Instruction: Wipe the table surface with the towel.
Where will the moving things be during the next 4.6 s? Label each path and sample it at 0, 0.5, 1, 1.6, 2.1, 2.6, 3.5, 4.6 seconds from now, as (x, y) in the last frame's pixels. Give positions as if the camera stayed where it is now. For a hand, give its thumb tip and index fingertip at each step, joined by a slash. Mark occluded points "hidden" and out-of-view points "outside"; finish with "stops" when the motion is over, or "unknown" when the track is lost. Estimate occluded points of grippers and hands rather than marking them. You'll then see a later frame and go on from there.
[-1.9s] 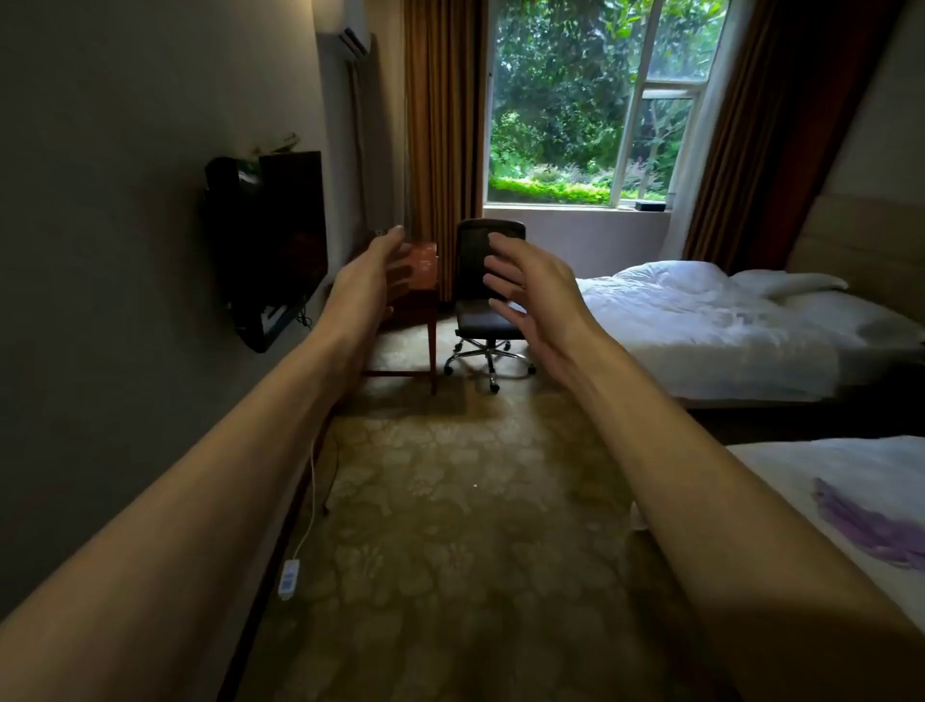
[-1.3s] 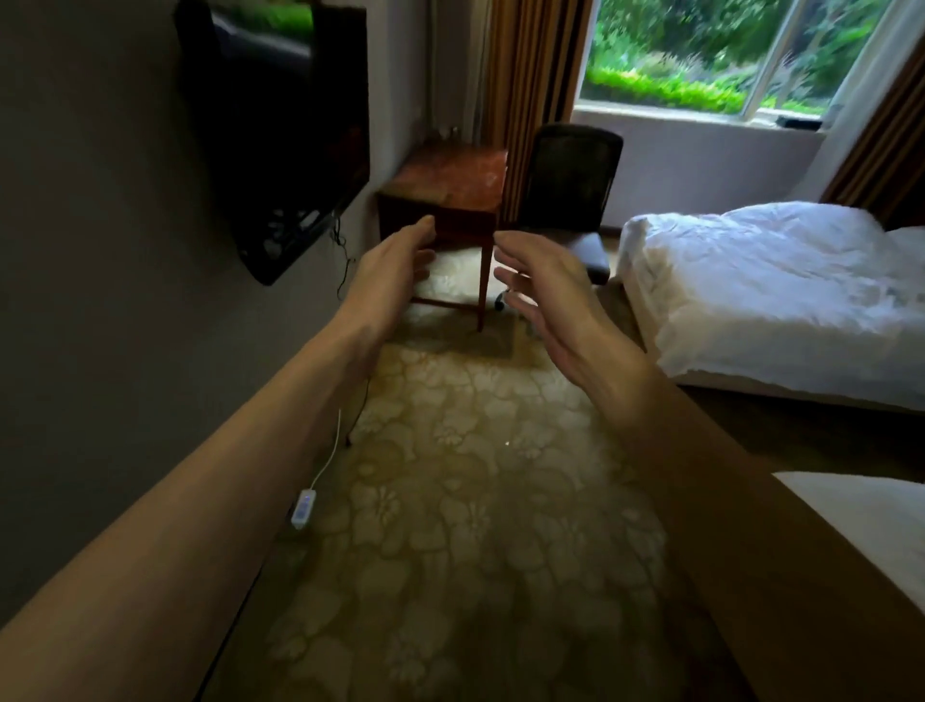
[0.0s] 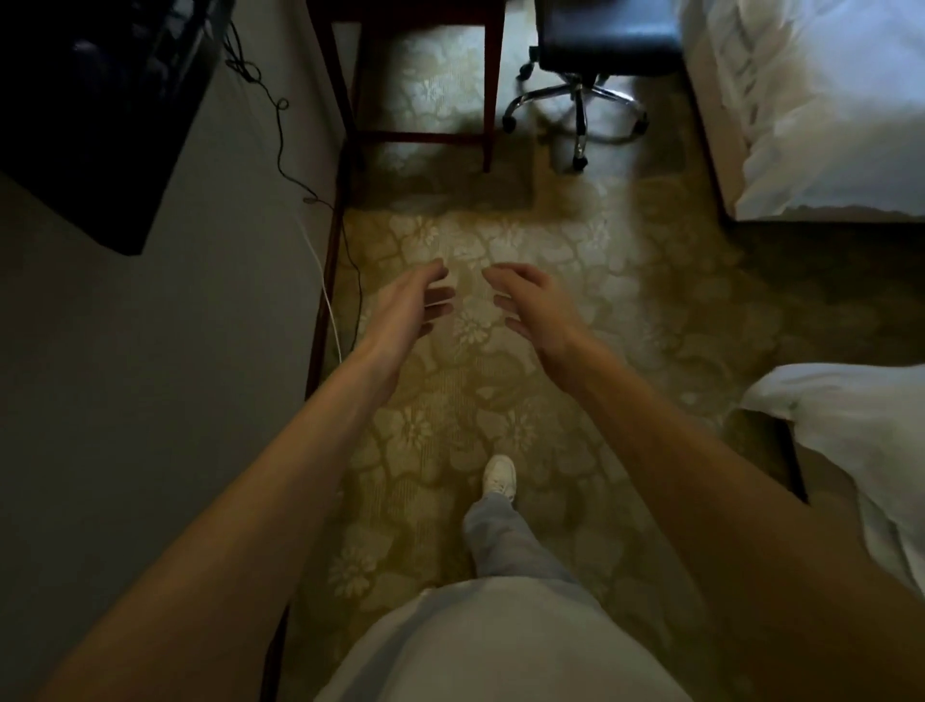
left hand: (438, 260)/(454, 271) (471, 61)/(482, 82) outside outside outside outside outside outside
right hand: (485, 270)/(488, 267) (517, 75)/(513, 81) outside outside outside outside outside outside

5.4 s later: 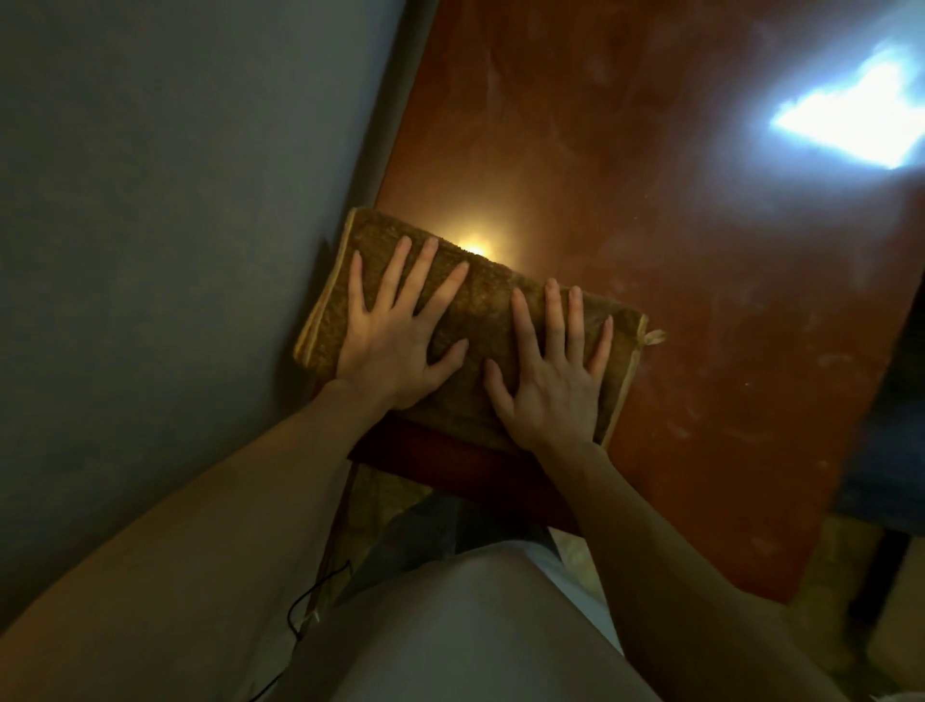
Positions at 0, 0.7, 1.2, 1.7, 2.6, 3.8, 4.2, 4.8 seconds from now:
brown folded towel: (471, 340) (489, 275) (499, 229) (502, 210) (522, 159) (467, 366) (489, 426) (569, 460)
left hand: (465, 338)/(456, 263) (484, 271)/(481, 191) (494, 223)/(492, 139) (496, 203)/(499, 119) (512, 144)/(512, 58) (458, 363)/(442, 291) (483, 427)/(465, 358) (564, 466)/(552, 397)
right hand: (491, 357)/(526, 292) (510, 292)/(547, 228) (520, 243)/(558, 177) (525, 225)/(565, 160) (543, 167)/(587, 100) (496, 394)/(533, 334) (523, 456)/(558, 397) (607, 490)/(648, 435)

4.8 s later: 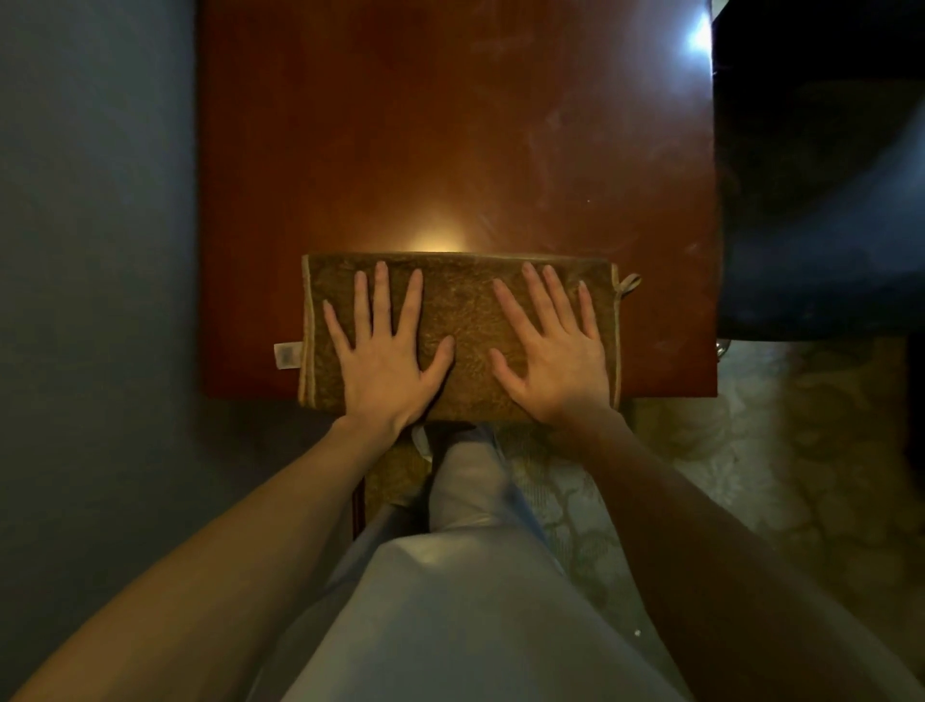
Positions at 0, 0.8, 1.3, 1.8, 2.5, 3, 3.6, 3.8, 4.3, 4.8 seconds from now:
brown folded towel: (461, 337) (467, 290) (464, 226) (464, 167) (462, 92) (464, 73) (457, 94) (450, 161) (466, 287) (513, 345)
left hand: (446, 337)/(409, 275) (454, 291)/(418, 225) (454, 226)/(419, 159) (456, 169)/(418, 100) (453, 94)/(417, 24) (456, 76)/(421, 5) (451, 98)/(409, 38) (444, 164)/(402, 105) (462, 288)/(420, 232) (509, 353)/(472, 285)
right hand: (495, 345)/(508, 279) (500, 291)/(513, 221) (499, 227)/(509, 154) (498, 168)/(507, 94) (497, 90)/(507, 18) (499, 70)/outside (497, 91)/(501, 19) (491, 158)/(497, 89) (511, 288)/(518, 222) (555, 361)/(570, 297)

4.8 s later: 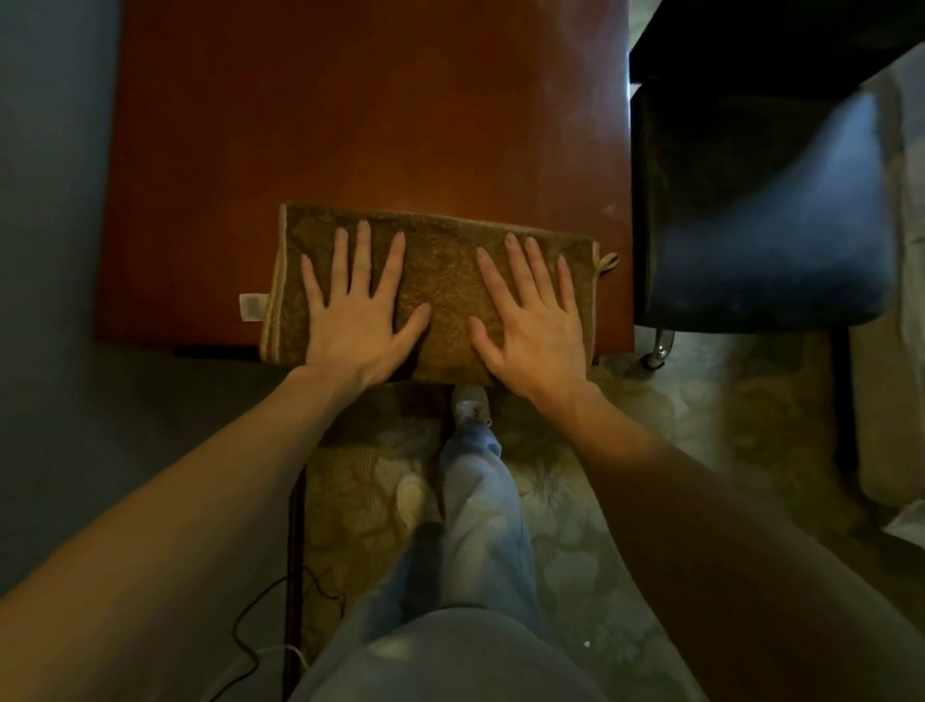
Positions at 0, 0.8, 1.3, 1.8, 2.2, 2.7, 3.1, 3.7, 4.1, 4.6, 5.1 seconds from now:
brown folded towel: (432, 295) (495, 275) (501, 229) (504, 156) (504, 95) (505, 41) (504, 7) outside outside outside outside
left hand: (427, 302)/(392, 232) (490, 271)/(475, 196) (494, 225)/(478, 149) (497, 154)/(477, 80) (498, 92)/(476, 19) (498, 37)/outside (497, 1)/outside outside outside outside outside
right hand: (475, 315)/(490, 248) (543, 291)/(564, 223) (552, 242)/(567, 172) (558, 163)/(566, 93) (559, 101)/(564, 31) (558, 43)/outside (559, 6)/outside outside outside outside outside

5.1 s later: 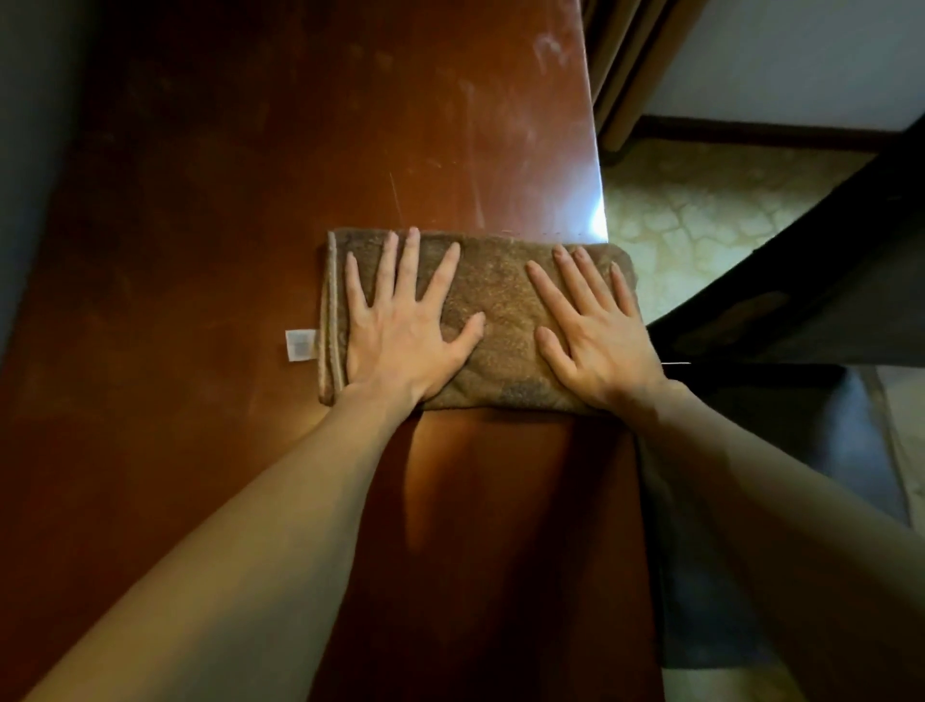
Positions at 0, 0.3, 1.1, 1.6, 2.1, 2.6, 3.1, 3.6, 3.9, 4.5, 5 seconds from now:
brown folded towel: (481, 323) (484, 399) (425, 681) outside (252, 684) (230, 516) (234, 376) (249, 278) (256, 247) (266, 230) (240, 311)
left hand: (479, 311)/(450, 241) (477, 393)/(444, 318) (394, 690)/(354, 600) outside (203, 683)/(144, 595) (191, 500)/(160, 413) (206, 356)/(189, 275) (225, 258)/(212, 184) (234, 227)/(222, 157) (239, 206)/(227, 139) (212, 296)/(190, 217)
right hand: (542, 326)/(540, 264) (541, 398)/(540, 332) (484, 671)/(480, 577) outside/(327, 668) (287, 671)/(284, 569) (262, 520)/(280, 430) (261, 385)/(286, 305) (278, 285)/(304, 217) (289, 253)/(313, 187) (292, 233)/(318, 172) (272, 318)/(300, 248)

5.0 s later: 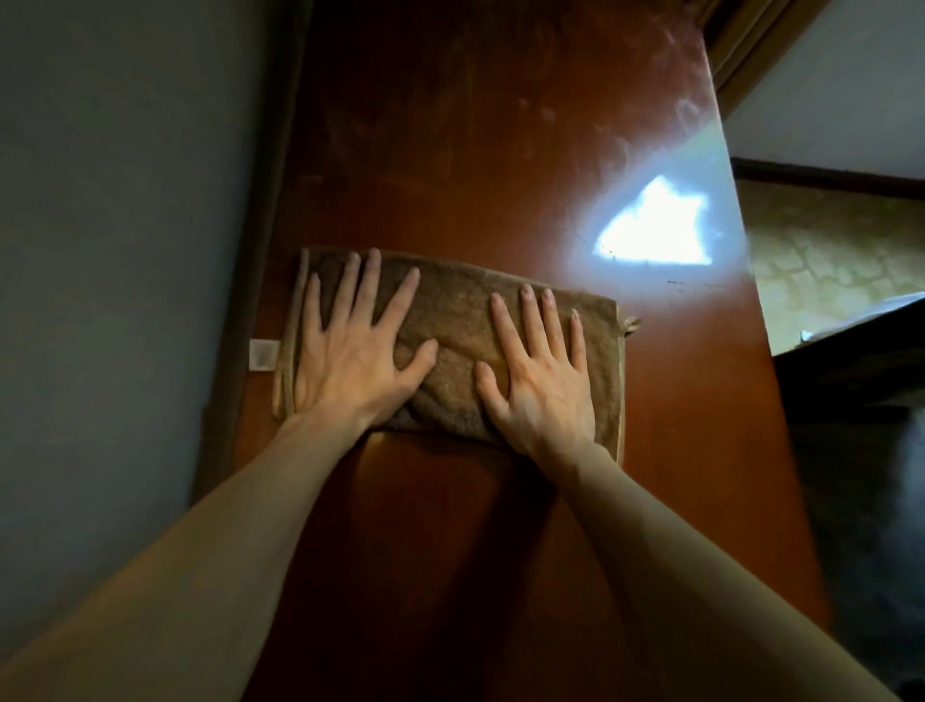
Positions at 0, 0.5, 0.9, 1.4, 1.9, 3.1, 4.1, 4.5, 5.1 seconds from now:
brown folded towel: (451, 353) (436, 478) (419, 588) (397, 645) (391, 569) (394, 383) (404, 225) (407, 174) (409, 135)
left hand: (432, 340)/(409, 264) (413, 477)/(378, 394) (385, 591)/(344, 505) (362, 644)/(319, 552) (368, 552)/(338, 455) (366, 366)/(344, 287) (379, 205)/(363, 141) (383, 154)/(366, 95) (385, 112)/(368, 57)
right hand: (482, 362)/(504, 296) (465, 485)/(488, 411) (443, 591)/(464, 502) (421, 646)/(435, 547) (419, 582)/(432, 490) (420, 388)/(432, 315) (422, 227)/(434, 169) (423, 173)/(434, 118) (422, 129)/(432, 80)

